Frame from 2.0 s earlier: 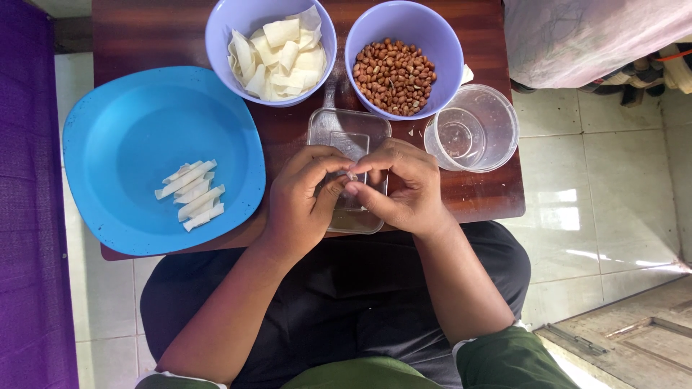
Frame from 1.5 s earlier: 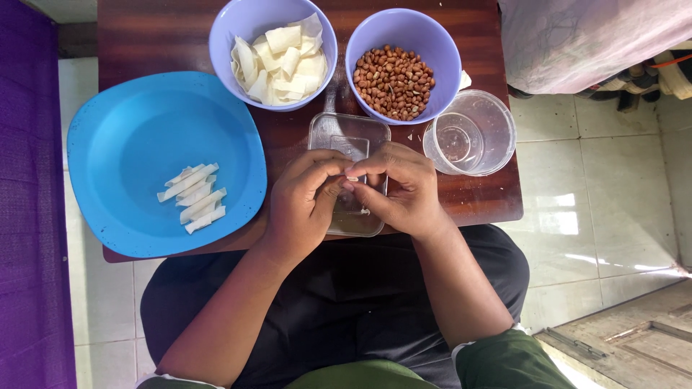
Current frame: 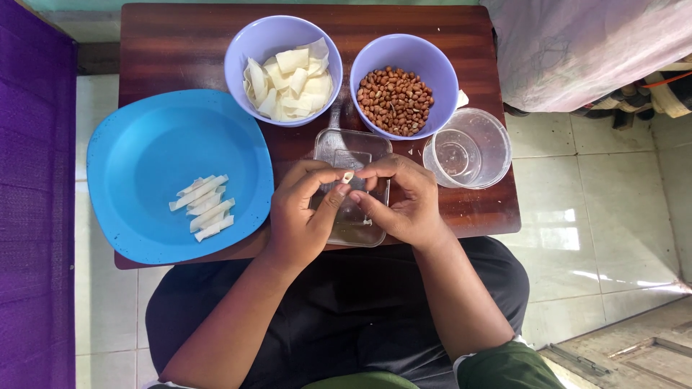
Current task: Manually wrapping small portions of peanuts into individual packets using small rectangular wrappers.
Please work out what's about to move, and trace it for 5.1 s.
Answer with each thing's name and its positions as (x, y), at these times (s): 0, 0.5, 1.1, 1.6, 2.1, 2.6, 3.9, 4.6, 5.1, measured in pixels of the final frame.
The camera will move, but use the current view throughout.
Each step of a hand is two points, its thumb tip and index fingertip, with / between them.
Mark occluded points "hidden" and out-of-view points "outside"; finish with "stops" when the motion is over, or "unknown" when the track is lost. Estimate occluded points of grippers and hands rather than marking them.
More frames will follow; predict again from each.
right hand: (350, 191)/(357, 173) (348, 186)/(352, 173) (349, 187)/(352, 175) (353, 186)/(358, 168) (352, 186)/(357, 168) (355, 186)/(360, 167) (350, 194)/(355, 155) (353, 188)/(360, 159) (356, 185)/(367, 154)

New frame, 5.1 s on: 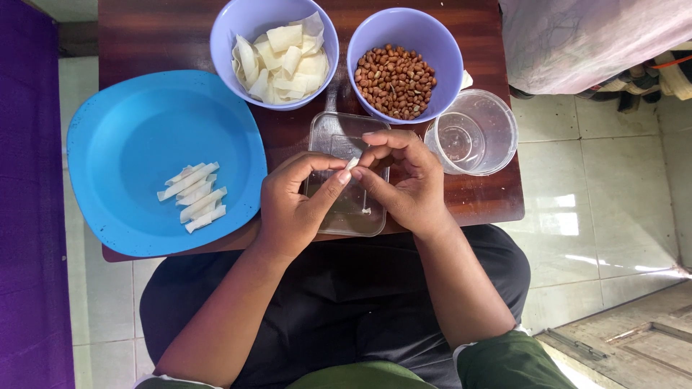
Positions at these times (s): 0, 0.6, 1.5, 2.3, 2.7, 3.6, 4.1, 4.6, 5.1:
right hand: (355, 171)/(367, 139) (347, 175)/(359, 144) (348, 176)/(362, 139) (353, 171)/(364, 142) (357, 173)/(357, 147) (344, 180)/(351, 156) (344, 176)/(349, 154) (349, 171)/(356, 141) (350, 173)/(355, 145)

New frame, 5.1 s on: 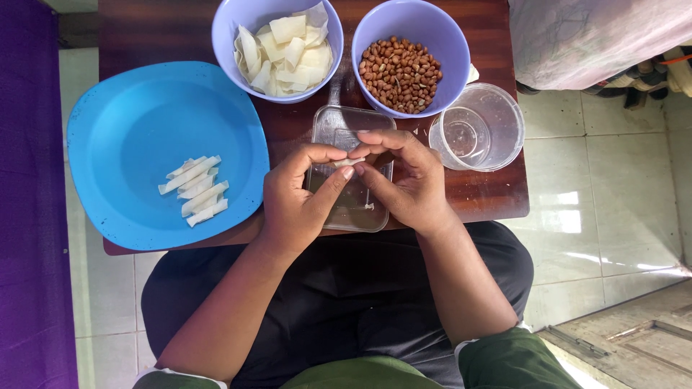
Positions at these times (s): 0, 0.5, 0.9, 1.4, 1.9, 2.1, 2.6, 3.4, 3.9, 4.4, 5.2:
right hand: (352, 166)/(358, 137) (355, 167)/(359, 136) (357, 165)/(361, 137) (356, 168)/(363, 133) (355, 168)/(362, 132) (355, 167)/(364, 132) (354, 166)/(361, 134) (353, 165)/(360, 140) (354, 163)/(359, 139) (354, 166)/(360, 141) (364, 163)/(370, 129)

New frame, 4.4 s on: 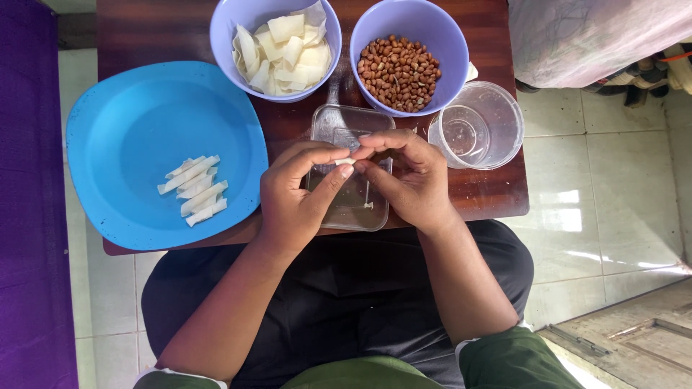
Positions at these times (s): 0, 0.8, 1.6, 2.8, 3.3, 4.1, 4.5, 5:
right hand: (353, 167)/(360, 141) (363, 163)/(370, 129) (363, 165)/(362, 130) stops

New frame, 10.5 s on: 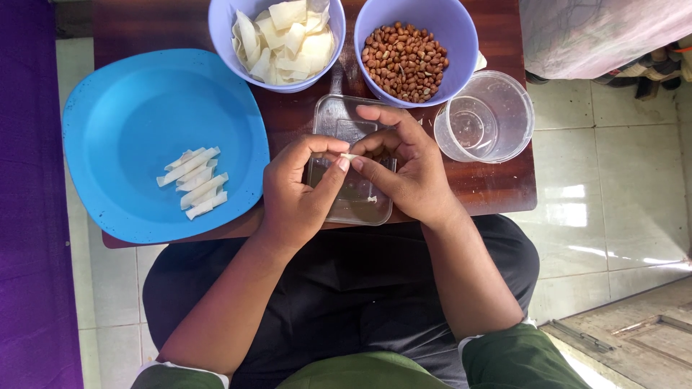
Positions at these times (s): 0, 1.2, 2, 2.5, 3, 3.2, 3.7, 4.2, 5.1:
left hand: (345, 158)/(347, 150) (345, 157)/(346, 149) (335, 149)/(338, 143) (336, 150)/(338, 142) (338, 152)/(337, 140) (344, 156)/(338, 141) (344, 154)/(335, 140) (344, 156)/(339, 142) (340, 158)/(341, 155)
right hand: (352, 166)/(361, 107) (354, 163)/(367, 106) (348, 165)/(361, 124) (350, 163)/(360, 125) (349, 164)/(358, 129) (356, 164)/(361, 132) (347, 167)/(356, 130) (348, 161)/(355, 128) (348, 158)/(352, 150)

